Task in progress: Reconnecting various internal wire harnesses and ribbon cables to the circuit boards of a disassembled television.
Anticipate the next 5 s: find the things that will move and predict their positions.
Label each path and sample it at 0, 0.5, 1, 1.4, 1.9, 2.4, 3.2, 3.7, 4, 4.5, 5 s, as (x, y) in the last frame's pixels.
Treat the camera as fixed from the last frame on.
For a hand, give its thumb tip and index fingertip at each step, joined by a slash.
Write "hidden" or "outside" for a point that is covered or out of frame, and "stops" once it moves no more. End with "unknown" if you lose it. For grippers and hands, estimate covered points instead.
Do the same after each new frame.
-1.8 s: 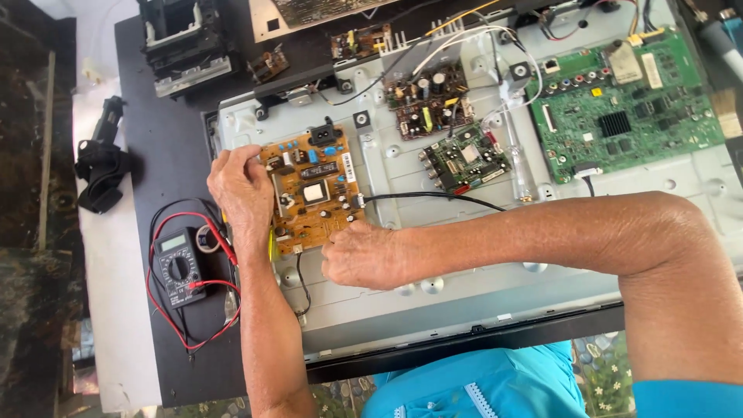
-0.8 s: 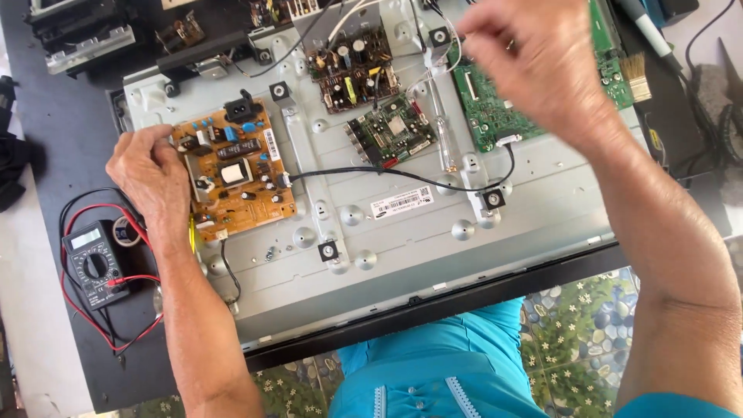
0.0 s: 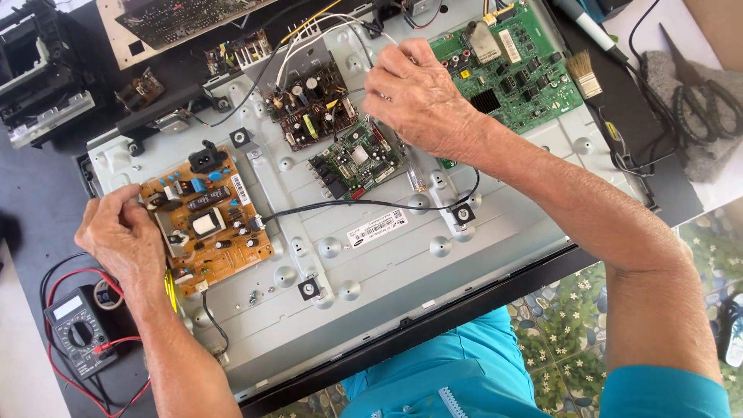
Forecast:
yellow lighter: (171, 289) (171, 289) (171, 289) (171, 289) (171, 289) (171, 289) (171, 289) (159, 286) (156, 279) (47, 290) (79, 225)
white wires with black sleeved splice: (352, 21) (365, 43) (370, 47) (359, 51) (353, 47) (338, 60) (316, 95) stops
left hand: (125, 208)/(140, 187) (127, 211)/(139, 186) (308, 199)/(285, 165) (339, 190)/(320, 161) (342, 192)/(324, 164) (344, 192)/(322, 165) (307, 192)/(286, 160) (165, 285)/(145, 274) (159, 285)/(147, 286) (50, 293)/(42, 262) (90, 157)/(130, 146)
right hand: (388, 85)/(378, 98) (370, 132)/(374, 119) (362, 112)/(373, 117) (352, 131)/(364, 130) (353, 125)/(360, 124) (356, 52)/(369, 63) (395, 88)/(391, 57) (496, 72)/(495, 76) (462, 80)/(457, 85) (466, 71)/(461, 73) (456, 44)/(451, 45)

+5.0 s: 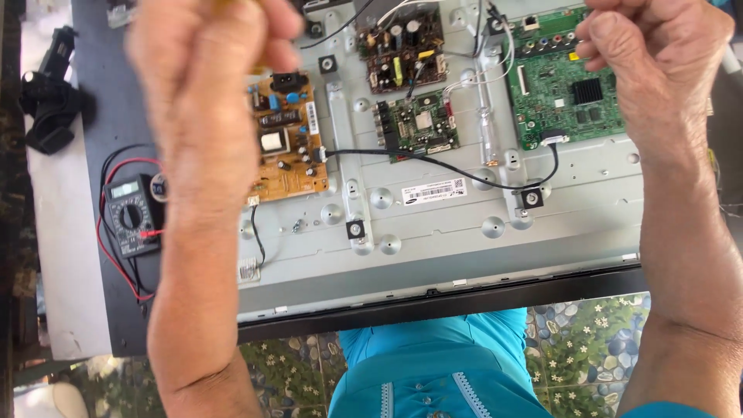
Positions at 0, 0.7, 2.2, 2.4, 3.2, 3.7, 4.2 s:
yellow lighter: (169, 105) (191, 69) (188, 33) (275, 52) (361, 68) (382, 68) (436, 62)
white wires with black sleeved splice: (497, 14) (497, 14) (497, 14) (497, 14) (473, 0) outside (453, 13)
left hand: (244, 2)/(275, 8) (209, 70)/(204, 71) (215, 32)/(216, 40) (295, 35)/(306, 28) (371, 62)/(388, 55) (391, 58)/(408, 54) (445, 60)/(451, 73)
right hand: (594, 7)/(587, 8) (582, 36)/(575, 29) (561, 39)/(554, 34) (543, 25)/(543, 1) (493, 33)/(492, 3) (478, 15)/(483, 17) (481, 23)/(473, 22)

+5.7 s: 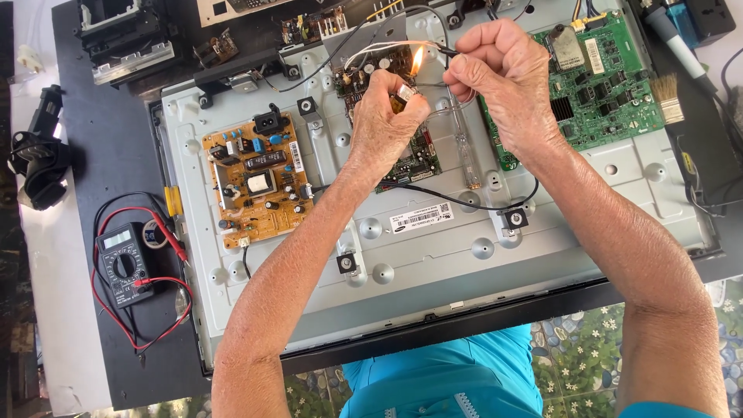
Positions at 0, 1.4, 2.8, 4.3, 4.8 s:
yellow lighter: (403, 99) (405, 72) (390, 65) (209, 205) (195, 249)
white wires with black sleeved splice: (427, 44) (439, 54) (439, 45) stops
left hand: (419, 104)/(408, 98) (419, 69)/(415, 39) (405, 65)/(406, 54) (237, 212)/(233, 177) (210, 254)/(214, 220)
right hand: (456, 58)/(461, 49) (443, 73)/(444, 54) (464, 16)/(457, 9) unknown

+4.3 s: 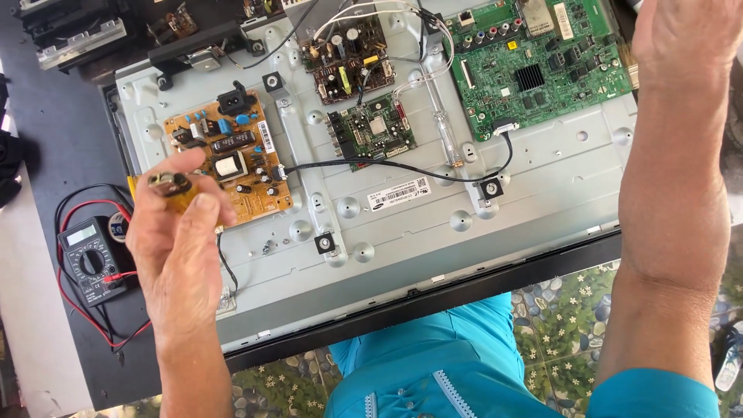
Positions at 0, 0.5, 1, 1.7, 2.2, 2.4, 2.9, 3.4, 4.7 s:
yellow lighter: (174, 192) (163, 240) (183, 229) (183, 211) (175, 196) (173, 180) (203, 182) (194, 181) (169, 173)
left hand: (205, 197)/(198, 161) (180, 243)/(183, 209) (207, 231)/(211, 206) (208, 211)/(216, 195) (200, 198)/(206, 177) (194, 183)/(202, 161) (222, 182)/(227, 163) (216, 181)/(220, 164) (177, 178)/(190, 156)

